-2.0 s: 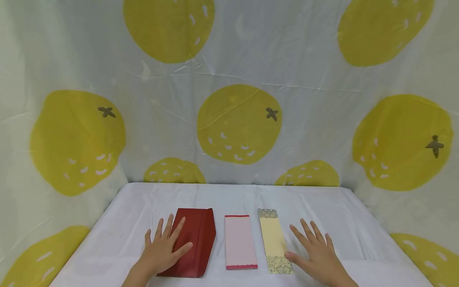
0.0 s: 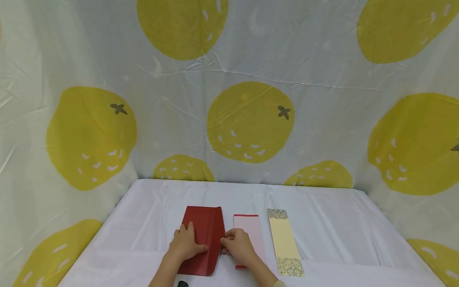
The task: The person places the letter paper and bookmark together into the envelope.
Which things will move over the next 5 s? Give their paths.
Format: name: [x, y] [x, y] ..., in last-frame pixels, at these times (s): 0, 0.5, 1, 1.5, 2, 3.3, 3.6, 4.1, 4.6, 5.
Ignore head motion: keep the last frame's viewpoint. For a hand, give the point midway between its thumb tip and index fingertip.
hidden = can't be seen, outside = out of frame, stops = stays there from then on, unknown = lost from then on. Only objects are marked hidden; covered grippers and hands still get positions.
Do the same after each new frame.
left hand: [203, 237] [204, 237] [204, 234] [207, 232] [212, 236] [211, 231] stops
right hand: [226, 241] [224, 241] [224, 239] [224, 237] [226, 238] [229, 237] [229, 238] [228, 234] [228, 235] [226, 231]

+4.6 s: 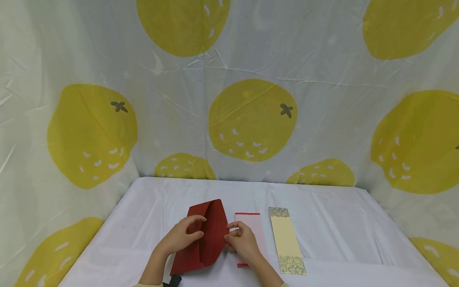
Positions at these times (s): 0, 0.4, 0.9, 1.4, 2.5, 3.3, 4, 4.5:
pink letter paper: [250, 238] [250, 238] [250, 238] [250, 238] [248, 240] [248, 239] [252, 232] [245, 229]
right hand: [230, 234] [228, 230] [246, 221] [269, 226] [266, 237] [265, 232] [269, 225] [262, 220]

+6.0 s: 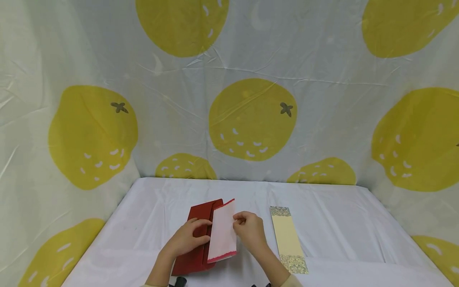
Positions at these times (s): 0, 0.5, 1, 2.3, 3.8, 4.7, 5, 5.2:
pink letter paper: [223, 231] [217, 232] [213, 233] [210, 236] [208, 240] hidden hidden hidden
right hand: [239, 223] [234, 226] [229, 226] [218, 234] [216, 237] [230, 234] [239, 233] [245, 234]

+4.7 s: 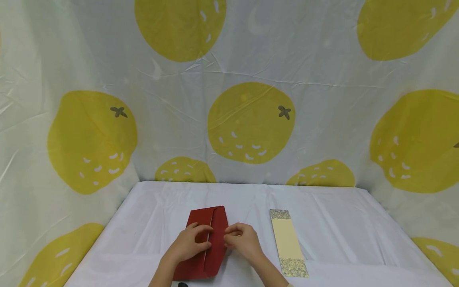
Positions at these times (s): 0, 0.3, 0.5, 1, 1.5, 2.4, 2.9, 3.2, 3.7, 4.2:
right hand: [230, 237] [238, 236] [244, 237] [260, 239] [274, 242] [301, 237] [302, 235] [299, 236] [300, 236] [300, 231]

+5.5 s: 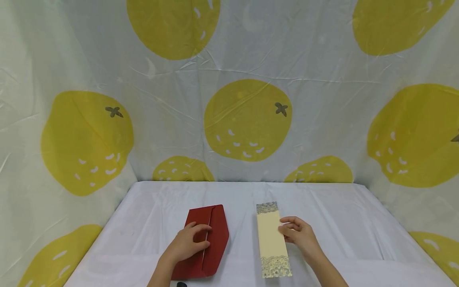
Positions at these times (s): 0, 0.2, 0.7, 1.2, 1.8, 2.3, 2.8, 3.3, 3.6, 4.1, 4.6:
cream bookmark with patterned ends: [272, 236] [267, 237] [254, 238] [245, 239] [235, 240] [229, 239] [225, 237] [222, 237] [221, 237] [219, 237] [216, 235]
right hand: [284, 225] [280, 225] [267, 226] [256, 226] [246, 227] [240, 227] [236, 227] [234, 228] [234, 229] [232, 228] [229, 228]

